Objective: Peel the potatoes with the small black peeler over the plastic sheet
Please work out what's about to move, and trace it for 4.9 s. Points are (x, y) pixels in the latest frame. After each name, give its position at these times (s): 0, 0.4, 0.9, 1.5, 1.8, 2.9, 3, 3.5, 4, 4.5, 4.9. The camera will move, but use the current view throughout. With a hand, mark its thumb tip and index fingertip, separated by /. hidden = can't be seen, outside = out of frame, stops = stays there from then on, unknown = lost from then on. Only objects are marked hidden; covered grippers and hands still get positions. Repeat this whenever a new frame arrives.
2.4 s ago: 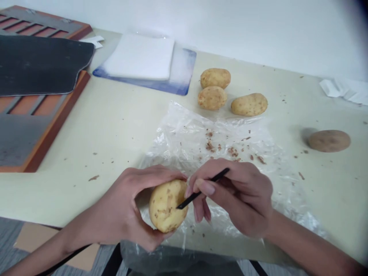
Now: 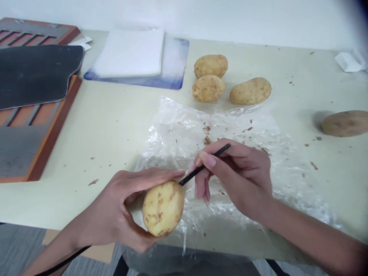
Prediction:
small black peeler: (205, 165) (204, 166) (199, 180) (199, 161) (199, 173) (251, 174) (231, 186) (214, 181) (218, 179) (239, 138) (236, 140)
right hand: (206, 162)/(198, 169) (203, 164)/(196, 170) (198, 167)/(192, 173) (198, 156)/(194, 165) (202, 162)/(197, 171) (223, 166)/(214, 176) (203, 183)/(194, 181) (185, 183)/(179, 184) (191, 176)/(187, 178) (223, 152)/(214, 129) (231, 143)/(214, 134)

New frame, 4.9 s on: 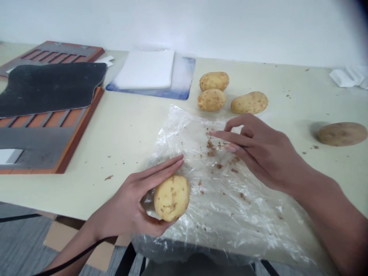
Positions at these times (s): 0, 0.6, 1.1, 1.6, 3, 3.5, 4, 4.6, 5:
small black peeler: (235, 143) (250, 131) (217, 182) (216, 215) (212, 219) (218, 227) (221, 218) (223, 197) (215, 210)
left hand: (174, 215)/(184, 162) (174, 214)/(184, 161) (178, 210)/(186, 164) (176, 212)/(185, 172) (183, 220)/(184, 176) (181, 215)/(182, 175) (185, 213)/(179, 173) (179, 210)/(178, 173) (180, 209)/(182, 175)
right hand: (230, 146)/(216, 139) (238, 131)/(238, 132) (208, 185)/(195, 186) (204, 210)/(190, 209) (164, 243)/(165, 226) (199, 213)/(196, 211) (198, 205)/(198, 210) (206, 194)/(204, 202) (197, 201)/(196, 215)

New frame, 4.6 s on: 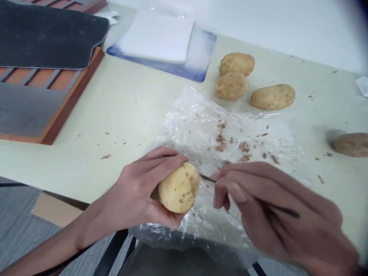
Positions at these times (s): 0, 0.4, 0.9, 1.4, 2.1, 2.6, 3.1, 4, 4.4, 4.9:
small black peeler: (250, 197) (242, 211) (236, 204) (244, 182) (249, 191) (241, 178) (241, 176) (241, 173) (232, 176) (240, 169)
left hand: (183, 201)/(189, 162) (184, 200)/(192, 165) (191, 205)/(193, 164) (191, 206)/(187, 162) (179, 197)/(188, 161) (177, 197)/(189, 160) (176, 196)/(192, 161) (176, 197)/(189, 161) (176, 198)/(191, 162) (178, 204)/(195, 165)
right hand: (228, 190)/(222, 198) (220, 197)/(215, 212) (209, 190)/(205, 211) (227, 173)/(217, 184) (226, 180)/(214, 197) (225, 177)/(216, 189) unknown

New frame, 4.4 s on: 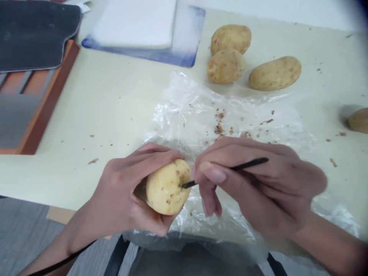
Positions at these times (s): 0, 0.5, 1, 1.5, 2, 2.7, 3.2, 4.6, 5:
yellow peeled potato: (168, 187) (169, 189) (171, 187) (171, 190) (170, 194) (166, 188) (166, 180) (142, 175) (145, 180)
small black peeler: (225, 172) (234, 164) (257, 149) (250, 187) (237, 211) (269, 136) (245, 148) (229, 147) (207, 149)
left hand: (171, 199)/(183, 159) (174, 204)/(187, 162) (173, 203)/(184, 155) (171, 197)/(191, 159) (173, 198)/(194, 158) (173, 201)/(185, 145) (173, 194)/(183, 148) (163, 194)/(147, 140) (162, 202)/(153, 154)
right hand: (208, 161)/(196, 178) (216, 165)/(207, 179) (240, 146)/(230, 151) (234, 178)/(218, 177) (219, 199)/(201, 188) (255, 134)/(248, 130) (240, 133)/(228, 147) (225, 131)/(217, 148) (204, 144)/(190, 159)

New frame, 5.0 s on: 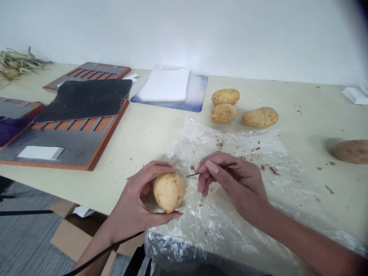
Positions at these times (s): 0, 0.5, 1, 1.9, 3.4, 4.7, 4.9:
yellow peeled potato: (170, 192) (169, 193) (170, 193) (147, 183) (163, 183) (166, 190) (165, 190)
small black peeler: (212, 169) (199, 180) (190, 168) (209, 154) (214, 156) (201, 173) (193, 181)
left hand: (181, 211)/(176, 173) (180, 209)/(175, 173) (181, 210)/(176, 172) (152, 202)/(152, 160) (175, 190)/(165, 171) (180, 188)/(166, 178) (182, 193)/(165, 178)
right hand: (210, 167)/(202, 174) (193, 179)/(186, 184) (188, 158)/(183, 171) (207, 141)/(204, 155) (212, 141)/(211, 156) (197, 173)/(187, 176) (190, 179)/(181, 182)

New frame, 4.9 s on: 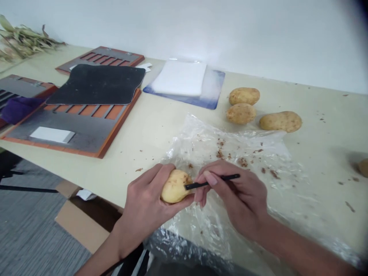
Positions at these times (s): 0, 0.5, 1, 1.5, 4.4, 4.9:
yellow peeled potato: (176, 186) (174, 178) (173, 176) (174, 176) (180, 177) (179, 177)
small black peeler: (212, 182) (218, 176) (217, 180) (210, 181) hidden hidden
left hand: (193, 191)/(177, 174) (187, 185)/(176, 171) (183, 185)/(178, 169) (182, 185)/(178, 171) (182, 185)/(170, 178) (178, 184)/(168, 180)

